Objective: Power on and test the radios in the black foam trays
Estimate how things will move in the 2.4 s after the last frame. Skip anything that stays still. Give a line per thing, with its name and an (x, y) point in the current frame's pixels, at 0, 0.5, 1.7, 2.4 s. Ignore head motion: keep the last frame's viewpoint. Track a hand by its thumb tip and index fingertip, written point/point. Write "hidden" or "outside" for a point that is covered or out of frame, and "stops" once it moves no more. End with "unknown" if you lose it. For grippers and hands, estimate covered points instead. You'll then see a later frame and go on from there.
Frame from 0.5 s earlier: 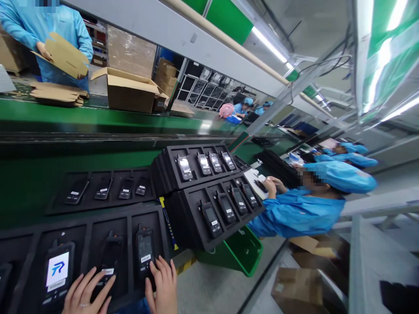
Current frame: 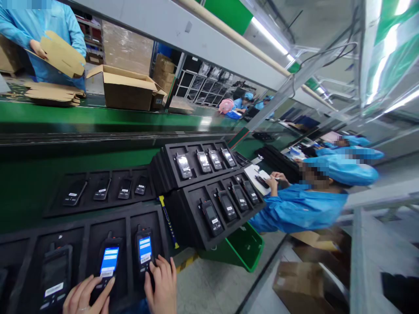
right hand: (153, 274)/(148, 267) (153, 275)/(148, 265) (150, 264)/(149, 245) (151, 266)/(155, 245)

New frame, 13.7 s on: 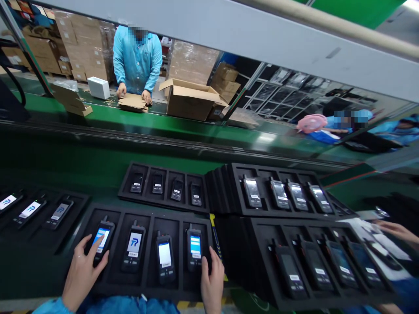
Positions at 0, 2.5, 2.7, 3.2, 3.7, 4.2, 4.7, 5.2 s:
left hand: (103, 253)/(101, 239) (162, 186)/(153, 178) (168, 181)/(156, 176) unknown

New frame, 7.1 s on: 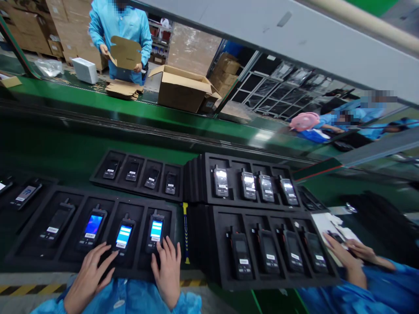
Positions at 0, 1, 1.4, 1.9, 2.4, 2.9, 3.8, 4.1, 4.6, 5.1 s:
left hand: (109, 264)/(115, 252) (116, 264)/(122, 253) (115, 261)/(124, 249) (122, 249)/(122, 231) (125, 248)/(126, 230) (123, 251)/(122, 234) (118, 257)/(120, 242) (119, 250)/(111, 235) stops
right hand: (157, 255)/(155, 244) (156, 255)/(155, 245) (156, 255)/(156, 243) (160, 238)/(159, 226) (162, 243)/(163, 227) (159, 247)/(161, 232) (160, 248)/(165, 232) (153, 250)/(149, 236) (133, 250)/(132, 229) (133, 249)/(131, 229)

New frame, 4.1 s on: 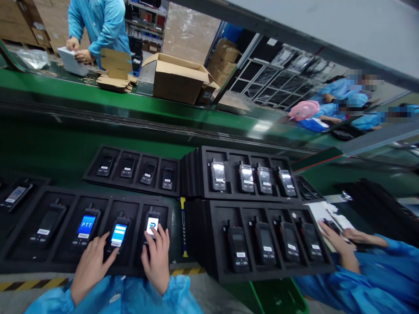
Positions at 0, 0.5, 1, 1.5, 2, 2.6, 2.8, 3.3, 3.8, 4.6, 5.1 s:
left hand: (115, 248)/(107, 234) (116, 246)/(109, 233) (115, 245)/(109, 233) (116, 246)/(109, 233) (112, 247)/(109, 233) (110, 250)/(108, 234) (88, 245)/(81, 232) (82, 236)/(73, 226) (84, 232)/(80, 219) (85, 230)/(87, 216) (84, 230)/(86, 217)
right hand: (150, 247)/(145, 234) (129, 247)/(127, 227) (129, 247)/(126, 227) (130, 246)/(127, 227) (127, 254)/(120, 238) (149, 243)/(144, 225) (170, 233)/(167, 221) (166, 234)/(164, 222) (165, 230)/(164, 220) (101, 230)/(98, 211) (99, 230)/(98, 204)

